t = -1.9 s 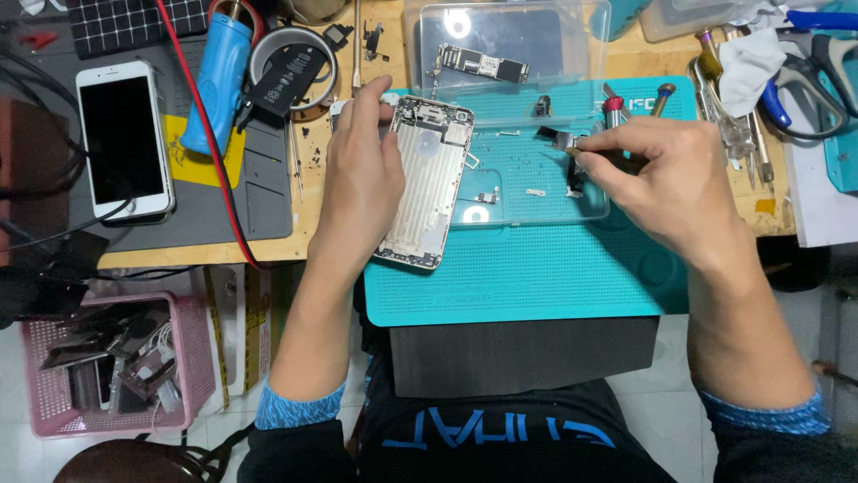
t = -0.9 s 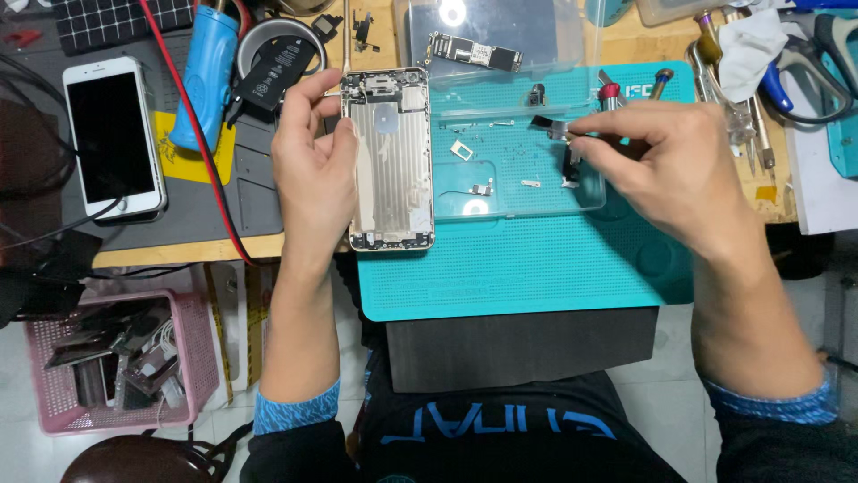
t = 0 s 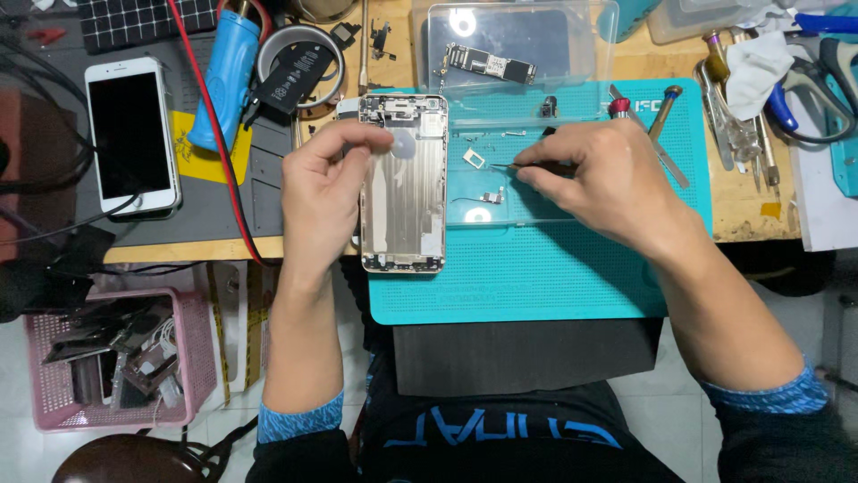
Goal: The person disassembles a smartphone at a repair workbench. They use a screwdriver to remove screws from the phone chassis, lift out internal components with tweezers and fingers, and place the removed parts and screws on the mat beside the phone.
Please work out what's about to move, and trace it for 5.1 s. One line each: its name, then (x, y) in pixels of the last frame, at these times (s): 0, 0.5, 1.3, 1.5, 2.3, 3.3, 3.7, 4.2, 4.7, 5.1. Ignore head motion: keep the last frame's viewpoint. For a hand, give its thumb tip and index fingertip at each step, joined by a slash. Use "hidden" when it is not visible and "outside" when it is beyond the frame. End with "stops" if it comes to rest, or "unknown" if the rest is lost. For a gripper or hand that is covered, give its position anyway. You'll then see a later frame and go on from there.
gold phone chassis: (404, 184) (501, 225) (497, 231) (495, 230) (495, 232) (489, 241) stops
brass precision screwdriver: (550, 168) (590, 190) (580, 196) (579, 196) (572, 195) (548, 201) (547, 199) (545, 199) (561, 201) (562, 200)
left hand: (368, 148)/(387, 138) (495, 202)/(497, 177) (494, 203)/(491, 193) (494, 202)/(491, 192) (492, 202)/(490, 188) (480, 206)/(477, 137) (482, 210)/(481, 141) (480, 207)/(479, 141) (478, 200)/(483, 180) (478, 199)/(481, 186)
right hand: (526, 174)/(523, 157) (564, 195)/(565, 176) (553, 204)/(552, 184) (554, 204)/(552, 186) (547, 208)/(544, 185) (525, 207)/(516, 186) (527, 209)/(516, 187) (530, 206)/(521, 184) (532, 202)/(529, 184) (534, 200)/(529, 183)

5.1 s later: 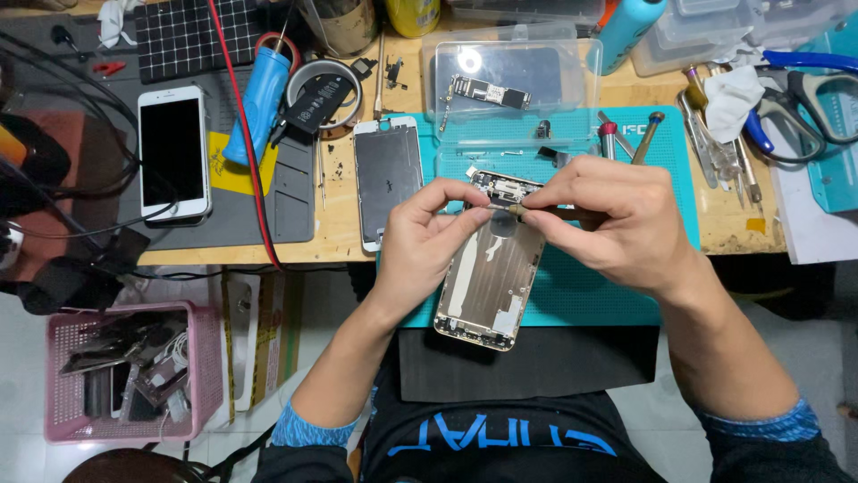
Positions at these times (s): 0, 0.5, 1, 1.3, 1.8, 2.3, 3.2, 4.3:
gold phone chassis: (491, 262) (491, 261) (491, 260) (491, 260) (491, 263) (492, 262) (496, 255) (481, 240)
brass precision screwdriver: (559, 215) (560, 215) (560, 216) (561, 216) (546, 215) (545, 214) (541, 213) (529, 198)
left hand: (481, 216)/(485, 204) (482, 217)/(486, 207) (483, 219)/(487, 208) (484, 219)/(487, 208) (485, 226)/(469, 152) (487, 227)/(471, 152) (487, 221)/(479, 157) (480, 192)/(489, 148)
right hand: (533, 215)/(528, 199) (532, 217)/(529, 201) (534, 219)/(532, 205) (532, 219)/(532, 205) (522, 221)/(518, 202) (524, 220)/(517, 201) (518, 219)/(515, 200) (500, 208)/(507, 181)

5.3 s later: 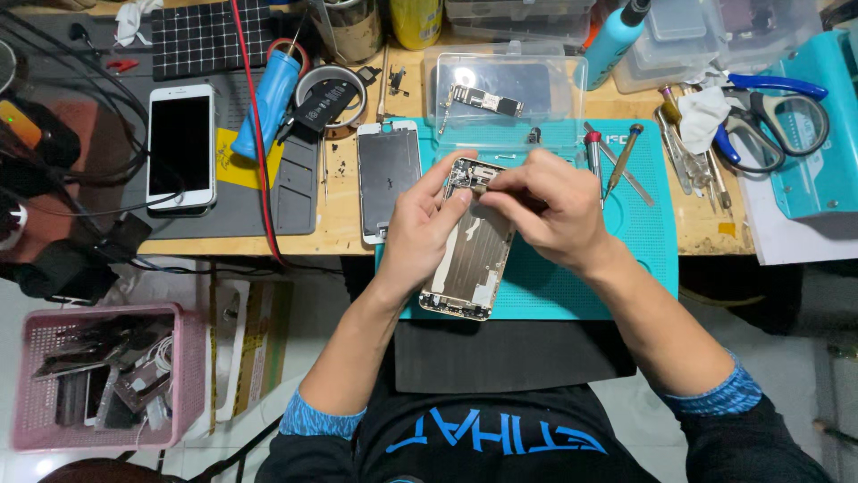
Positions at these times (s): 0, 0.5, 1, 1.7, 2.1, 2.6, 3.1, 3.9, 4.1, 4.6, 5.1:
gold phone chassis: (472, 240) (467, 246) (465, 249) (464, 243) (395, 206) (403, 204) (410, 203) (405, 208) (405, 211) (402, 210) (398, 209)
brass precision screwdriver: (517, 199) (511, 205) (516, 205) (523, 205) (570, 186) (568, 190) (560, 183) (548, 170) (545, 165) (538, 168) (526, 179)
left hand: (468, 194)/(477, 154) (466, 201)/(475, 161) (465, 203)/(474, 162) (459, 196)/(459, 147) (379, 163)/(384, 134) (390, 160)/(396, 133) (397, 161)/(404, 135) (386, 176)/(405, 164) (381, 179)/(402, 168) (376, 180)/(399, 175) (372, 177)/(395, 169)
right hand: (484, 199)/(492, 180) (485, 213)/(493, 184) (483, 201)/(490, 184) (500, 207)/(500, 185) (552, 193)/(548, 172) (562, 209)/(555, 197) (533, 201)/(530, 191) (565, 186)/(538, 153) (551, 173)/(539, 157) (532, 174)/(533, 163) (521, 188)/(514, 172)

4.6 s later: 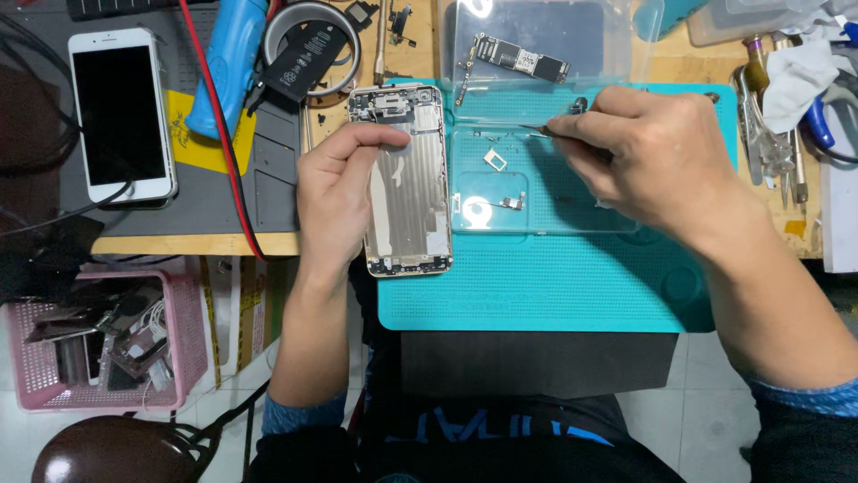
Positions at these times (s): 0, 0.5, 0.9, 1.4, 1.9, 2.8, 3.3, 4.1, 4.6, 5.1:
brass precision screwdriver: (570, 136) (553, 148) (513, 161) (517, 137) (508, 144) (655, 139) (671, 156) (607, 182) (732, 115) (622, 100)
black flex cable assembly: (602, 201) (602, 201) (602, 201) (602, 201) (602, 201) (602, 201) (602, 201) (604, 161) (641, 140) (619, 52)
right hand: (561, 142)/(564, 129) (546, 159)/(540, 138) (503, 175)/(512, 161) (509, 160)/(524, 150) (494, 161)/(499, 153) (643, 143)/(634, 128) (658, 156)/(651, 130) (601, 211)/(621, 192) (687, 135)/(694, 126) (620, 101)/(632, 101)

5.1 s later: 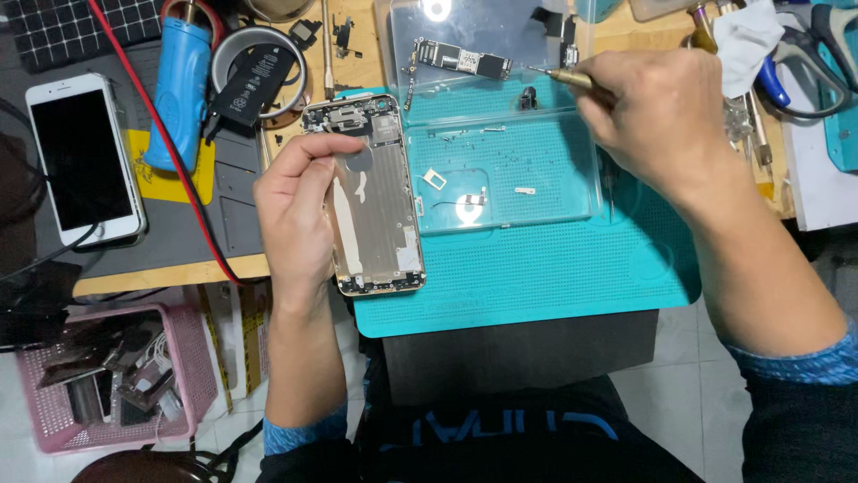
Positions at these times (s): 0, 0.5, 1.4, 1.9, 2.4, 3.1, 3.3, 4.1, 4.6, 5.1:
gold phone chassis: (370, 196) (365, 192) (351, 197) (363, 195) (366, 191) (376, 183) (386, 175) (398, 186) (485, 217) (483, 217)
brass precision screwdriver: (583, 83) (601, 116) (579, 113) (558, 128) (639, 160) (586, 145) (556, 134) (570, 133) (583, 171) (577, 175)
left hand: (326, 159)/(353, 147) (319, 157)/(346, 146) (303, 166)/(327, 155) (316, 162)/(342, 151) (319, 157)/(346, 146) (335, 150)/(360, 137) (347, 141)/(372, 128) (390, 150)/(397, 127) (502, 193)/(493, 167) (492, 193)/(486, 180)
right hand: (581, 85)/(592, 82) (587, 109)/(587, 100) (560, 125)/(564, 112) (546, 129)/(536, 112) (628, 171)/(621, 148) (570, 156)/(555, 133) (546, 146)/(535, 124) (544, 141)/(541, 120) (558, 180)/(558, 157) (549, 185)/(548, 162)

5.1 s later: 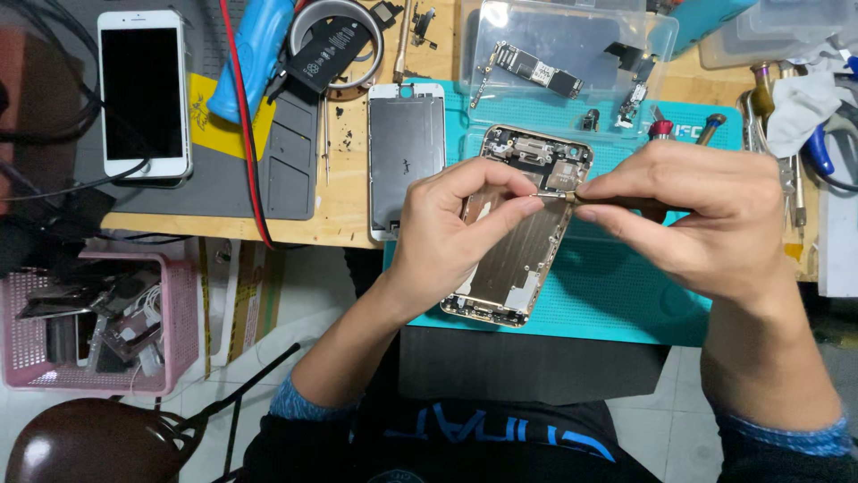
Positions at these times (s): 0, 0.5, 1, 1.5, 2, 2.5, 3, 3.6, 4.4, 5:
gold phone chassis: (516, 227) (513, 223) (513, 233) (500, 236) (494, 235) (497, 238) stops
brass precision screwdriver: (619, 203) (610, 202) (617, 210) (617, 212) (597, 205) (578, 203) (572, 204) (571, 203) (562, 205) (556, 206)
left hand: (531, 205)/(527, 192) (526, 203)/(522, 189) (530, 208)/(525, 195) (519, 217)/(515, 193) (488, 204)/(479, 115) (492, 207)/(480, 108) (498, 211)/(490, 115) (502, 214)/(493, 116) (500, 206)/(501, 134) (496, 204)/(499, 134)
right hand: (589, 207)/(593, 185) (587, 212)/(587, 187) (589, 220)/(588, 195) (587, 220)/(585, 199) (569, 208)/(573, 188) (544, 204)/(545, 181) (542, 203)/(542, 181) (540, 204)/(542, 182) (534, 210)/(532, 183) (529, 206)/(529, 180)

